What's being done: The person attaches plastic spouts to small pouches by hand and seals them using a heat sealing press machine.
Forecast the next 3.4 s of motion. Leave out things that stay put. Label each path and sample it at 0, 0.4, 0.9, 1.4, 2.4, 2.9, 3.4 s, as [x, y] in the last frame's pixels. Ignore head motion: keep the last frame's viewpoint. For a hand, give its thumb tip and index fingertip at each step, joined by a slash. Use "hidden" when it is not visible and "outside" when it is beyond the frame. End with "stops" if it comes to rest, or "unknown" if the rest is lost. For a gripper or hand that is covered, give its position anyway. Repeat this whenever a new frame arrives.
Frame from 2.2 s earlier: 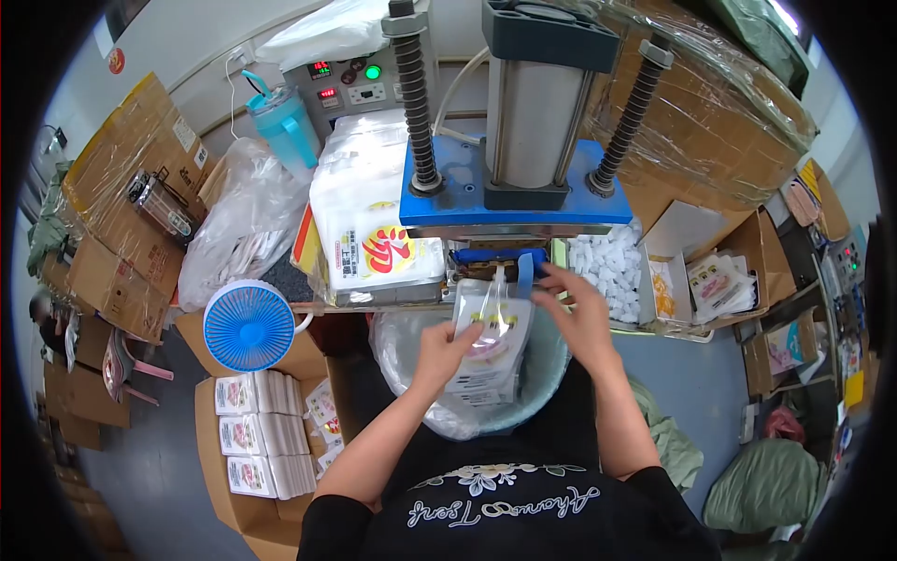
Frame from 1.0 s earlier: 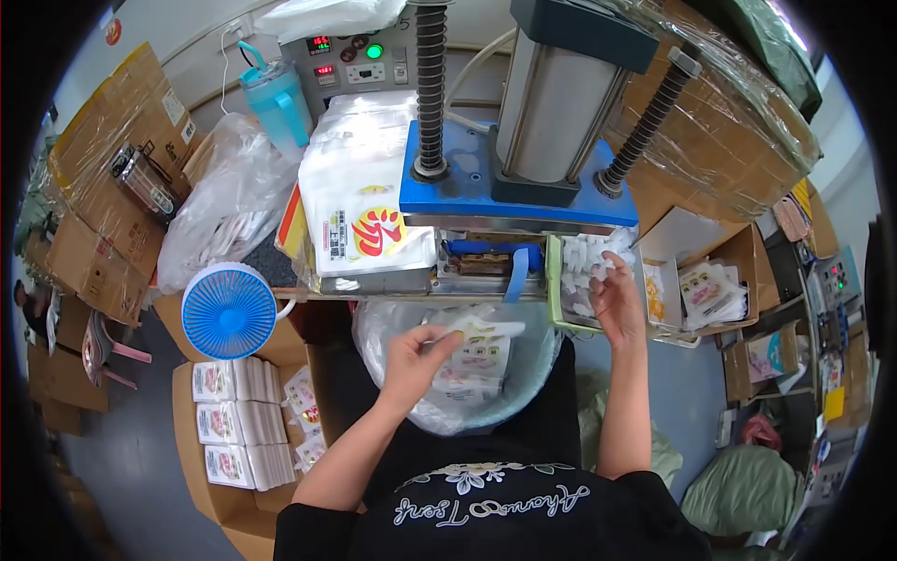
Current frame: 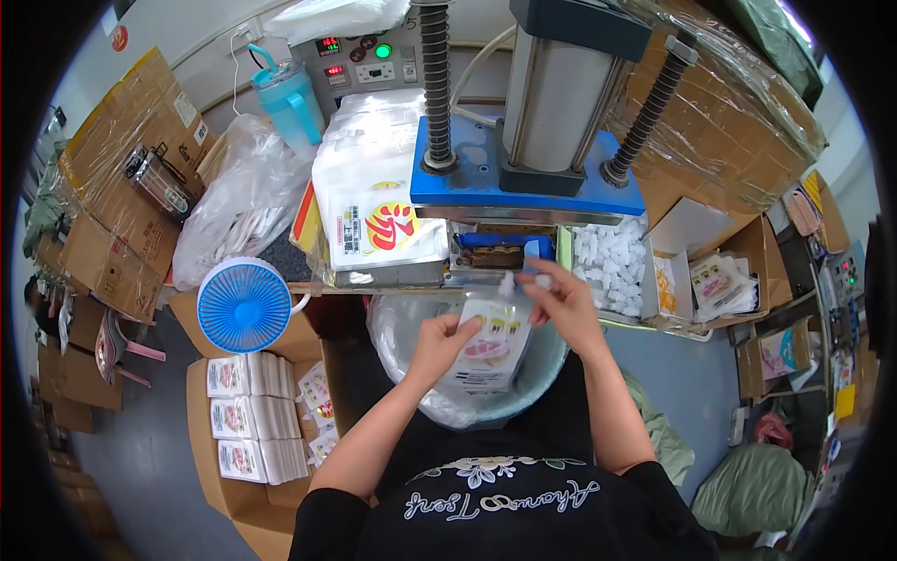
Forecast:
white printed pouch: [491, 341] [509, 312] [507, 299] [507, 299] [507, 299] hidden hidden
white printed pouch: [388, 230] [388, 230] [392, 252] [479, 344] [510, 294] [510, 294] hidden
white printed pouch: hidden hidden hidden [388, 235] [394, 249] [480, 329] [498, 335]
white plastic spout: hidden hidden [591, 266] [506, 310] hidden hidden hidden
white plastic spout: hidden hidden hidden hidden [600, 282] [521, 297] [504, 267]
left hand: [479, 324]/[479, 330] [491, 276]/[497, 284] [397, 292]/[396, 280] [468, 344]/[464, 349] [420, 303]/[408, 257] [464, 342]/[462, 342] [488, 318]/[488, 327]
right hand: [525, 297]/[521, 281] [597, 260]/[594, 245] [594, 270]/[593, 260] [514, 318]/[507, 305] [601, 282]/[606, 281] [534, 304]/[534, 287] [554, 295]/[554, 270]

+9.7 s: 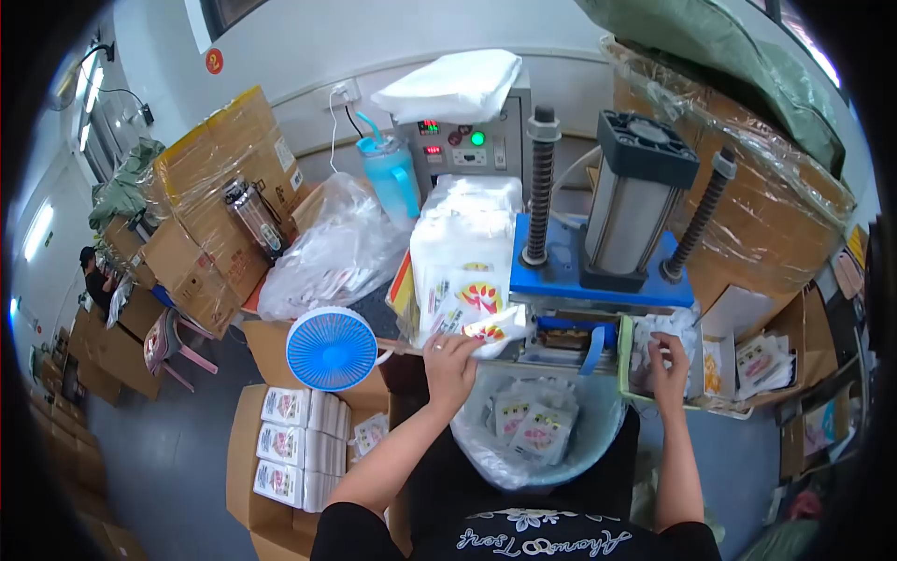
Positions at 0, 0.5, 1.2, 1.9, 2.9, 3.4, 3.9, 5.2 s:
white printed pouch: [479, 331] [556, 404] [574, 392] [569, 378] hidden hidden hidden hidden
white printed pouch: [468, 297] [468, 297] [468, 297] [466, 331] [570, 391] [557, 373] [557, 373] hidden
white printed pouch: hidden hidden hidden [465, 304] [465, 304] [465, 304] [487, 339] [573, 389]
white plastic spout: [656, 345] [585, 375] [579, 331] hidden hidden hidden hidden hidden
white plastic spout: hidden hidden hidden [638, 355] [577, 331] hidden hidden hidden
left hand: [476, 364]/[482, 343] [548, 408]/[548, 408] [567, 362]/[570, 367] [479, 359]/[479, 354] [559, 361]/[562, 367] [510, 373]/[488, 328] [529, 385]/[524, 375] [565, 357]/[568, 365]
right hand: [654, 347]/[653, 337] [593, 383]/[593, 369] [644, 357]/[645, 345] [646, 356]/[643, 350] [642, 372]/[640, 361] [636, 369]/[640, 361] [651, 366]/[652, 358] [648, 348]/[648, 335]

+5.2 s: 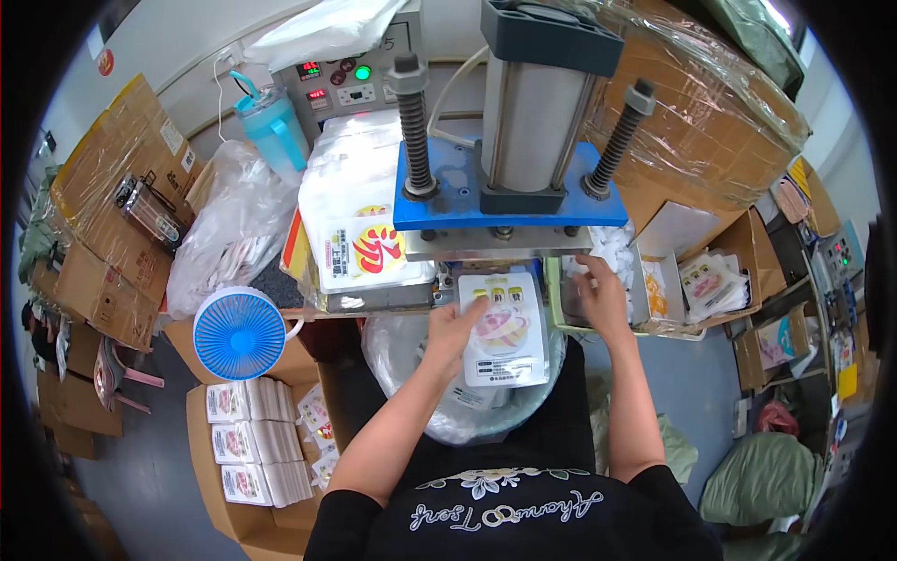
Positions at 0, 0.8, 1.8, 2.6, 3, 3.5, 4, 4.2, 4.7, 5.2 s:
white printed pouch: [502, 330] [487, 353] hidden hidden hidden hidden hidden hidden hidden hidden
white printed pouch: [373, 252] [424, 322] [486, 361] [497, 316] [497, 316] hidden hidden hidden hidden hidden
white printed pouch: hidden [372, 252] [372, 252] [372, 252] [405, 302] [470, 352] [483, 341] [496, 327] [493, 318] hidden
white printed pouch: hidden hidden hidden hidden [372, 260] [372, 260] [372, 260] [372, 260] [376, 286] [473, 353]
white plastic spout: hidden [582, 282] [504, 328] [499, 289] [496, 269] hidden hidden hidden hidden hidden
white plastic spout: hidden hidden hidden [577, 290] [563, 285] [498, 313] [485, 273] hidden hidden hidden
white plastic spout: hidden hidden hidden hidden hidden hidden hidden hidden [579, 272] [505, 312]
left hand: [484, 297]/[491, 304] [430, 334]/[430, 327] [478, 354]/[474, 357] [428, 300]/[393, 261] [413, 326]/[412, 324] [465, 360]/[461, 363] [477, 322]/[480, 328] [482, 297]/[489, 301] [392, 326]/[386, 297] [459, 358]/[460, 354]
right hand: [580, 275]/[578, 260] [584, 287]/[581, 275] [515, 323]/[510, 314] [578, 299]/[582, 289] [561, 295]/[561, 278] [508, 323]/[503, 305] [547, 300]/[547, 276] [590, 291]/[594, 272] [587, 286]/[583, 272] [511, 317]/[517, 298]

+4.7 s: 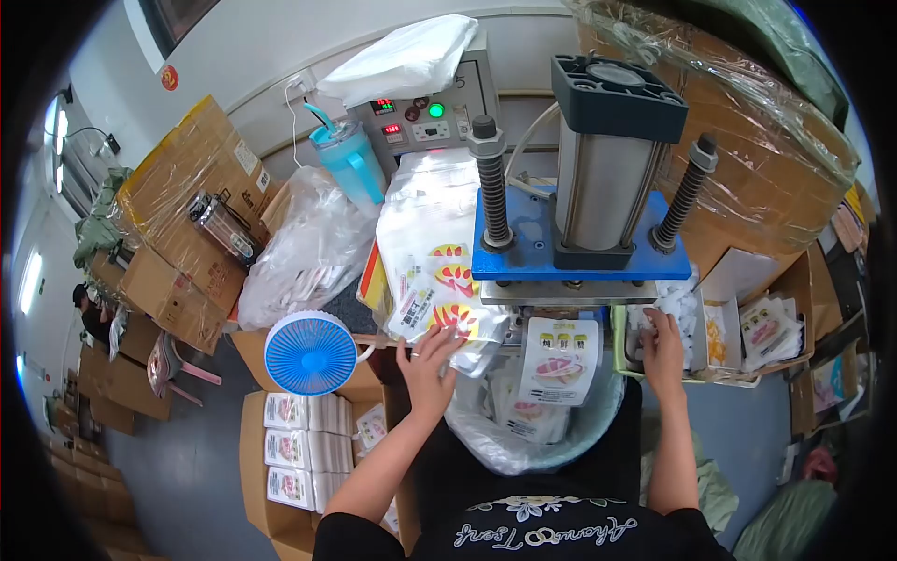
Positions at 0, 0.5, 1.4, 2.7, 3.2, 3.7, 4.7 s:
white printed pouch: [448, 323] [535, 393] [453, 387] [487, 428] [485, 410] [537, 400] [560, 373]
white plastic spout: [643, 318] [570, 358] hidden hidden hidden hidden hidden
left hand: [461, 362]/[458, 334] [522, 397]/[523, 393] [439, 376]/[446, 374] [475, 417]/[484, 421] [474, 408]/[480, 410] [529, 408]/[526, 407] [548, 337]/[553, 342]
right hand: [650, 333]/[647, 319] [574, 364]/[582, 345] [595, 382]/[589, 375] [566, 399]/[570, 389] [568, 401]/[570, 396] [582, 388]/[581, 372] [642, 349]/[645, 340]

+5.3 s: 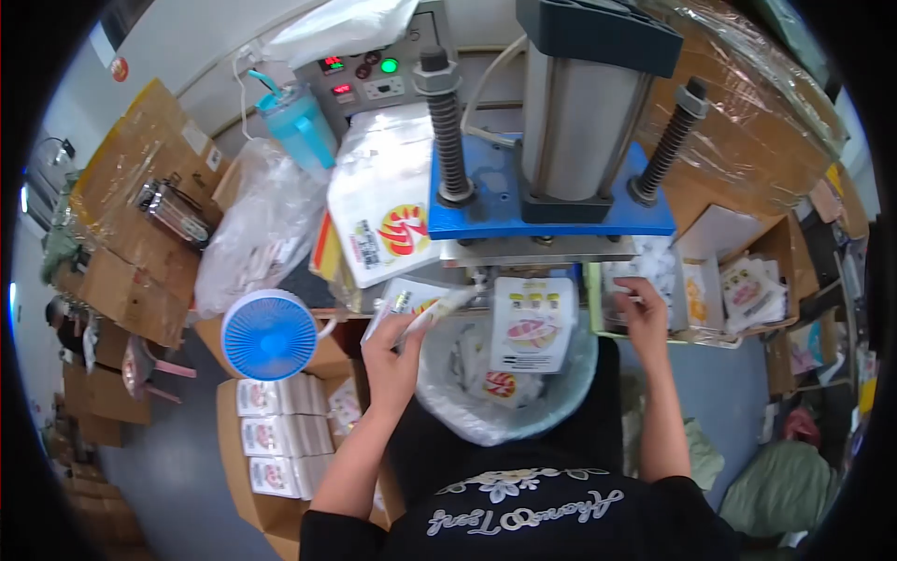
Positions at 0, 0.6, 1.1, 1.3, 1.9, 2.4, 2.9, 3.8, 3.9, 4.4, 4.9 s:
white printed pouch: [418, 309] [514, 375] [525, 339] [541, 333] [536, 325] [536, 325] hidden hidden hidden hidden hidden
white printed pouch: [392, 236] [392, 236] [392, 236] [392, 236] [398, 241] [413, 291] [514, 369] [535, 316] [535, 316] hidden hidden
white printed pouch: hidden hidden hidden hidden hidden [409, 261] [409, 261] [410, 272] [419, 296] [512, 366] [536, 346]
white plastic spout: [617, 288] [542, 333] [531, 278] [534, 267] hidden hidden hidden hidden hidden hidden hidden
white plastic spout: hidden hidden hidden hidden hidden [612, 287] [539, 338] hidden hidden hidden hidden
white plastic spout: hidden hidden hidden hidden hidden hidden hidden hidden [628, 283] [539, 337] [535, 272]
left hand: [426, 329]/[424, 321] [502, 371]/[501, 371] [511, 329]/[514, 337] [519, 306]/[525, 312] [412, 241]/[422, 205] [420, 324]/[418, 304] [498, 369]/[495, 369] [445, 316]/[430, 282] [429, 326]/[422, 304] [505, 371]/[499, 372] [525, 317]/[530, 324]
right hand: [617, 298]/[616, 283] [548, 339]/[543, 326] [582, 304]/[583, 281] [617, 288]/[618, 271] [612, 296]/[610, 282] [620, 296]/[615, 282] [555, 335]/[543, 325] [622, 294]/[621, 280] [627, 291]/[626, 279] [539, 333]/[547, 324] [604, 287]/[609, 271]

